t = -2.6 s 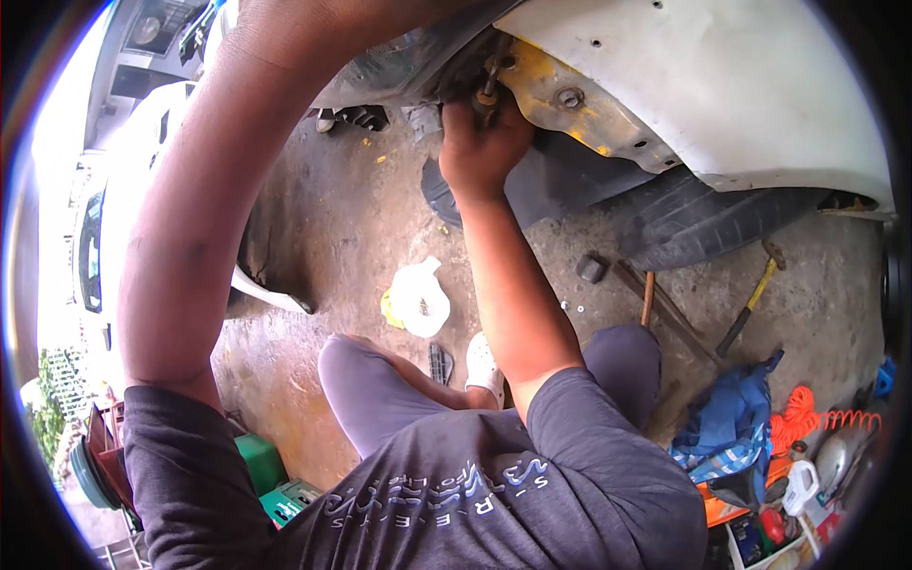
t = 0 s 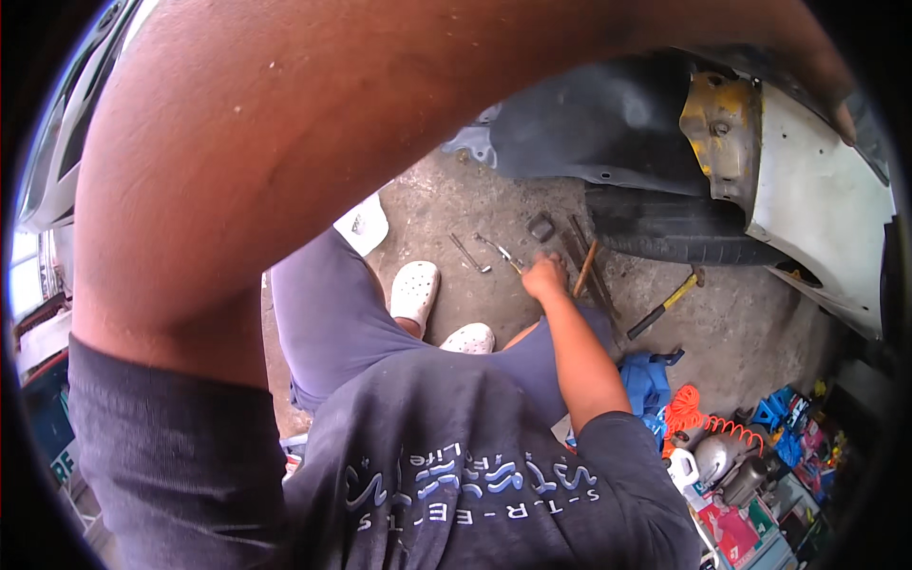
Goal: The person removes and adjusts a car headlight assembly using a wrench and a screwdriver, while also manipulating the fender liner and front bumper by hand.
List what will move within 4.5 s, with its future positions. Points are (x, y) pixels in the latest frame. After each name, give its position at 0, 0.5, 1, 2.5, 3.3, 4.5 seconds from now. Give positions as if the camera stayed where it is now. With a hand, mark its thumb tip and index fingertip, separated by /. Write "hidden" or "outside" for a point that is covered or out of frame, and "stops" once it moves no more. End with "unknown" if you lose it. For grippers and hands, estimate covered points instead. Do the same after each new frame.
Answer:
metal ratchet wrench: (513, 262) (515, 281) hidden hidden hidden hidden
white plastic bag: (362, 224) (362, 224) (348, 214) (361, 211) (365, 192) (364, 195)
right hand: (531, 271)/(541, 262) (679, 206)/(668, 187) (690, 223)/(692, 210) (704, 220)/(712, 213) (699, 220)/(713, 217) (705, 223)/(715, 207)

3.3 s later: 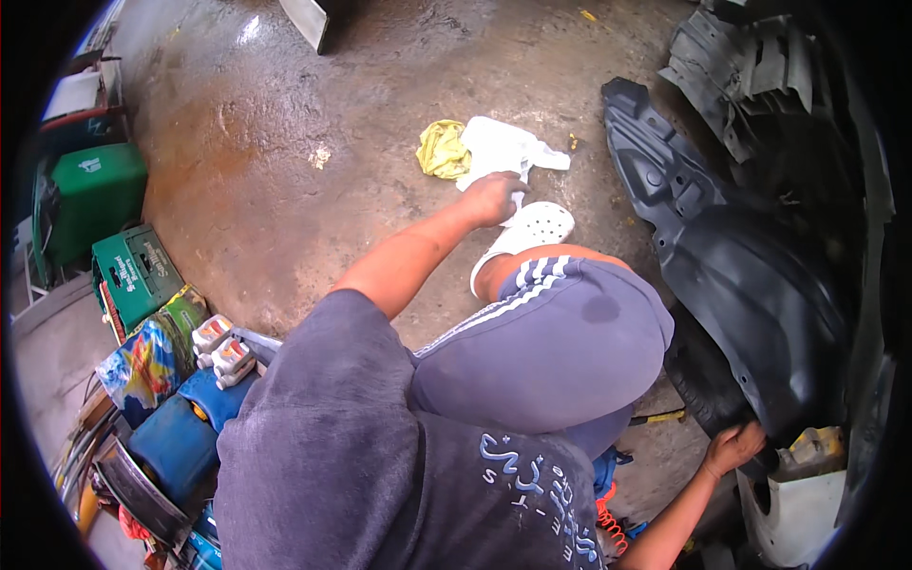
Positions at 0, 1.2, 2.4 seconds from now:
white plastic bag: (503, 154) (499, 155) (470, 141)
left hand: (505, 201)/(519, 186) (504, 204)/(506, 199) (462, 137)/(467, 133)

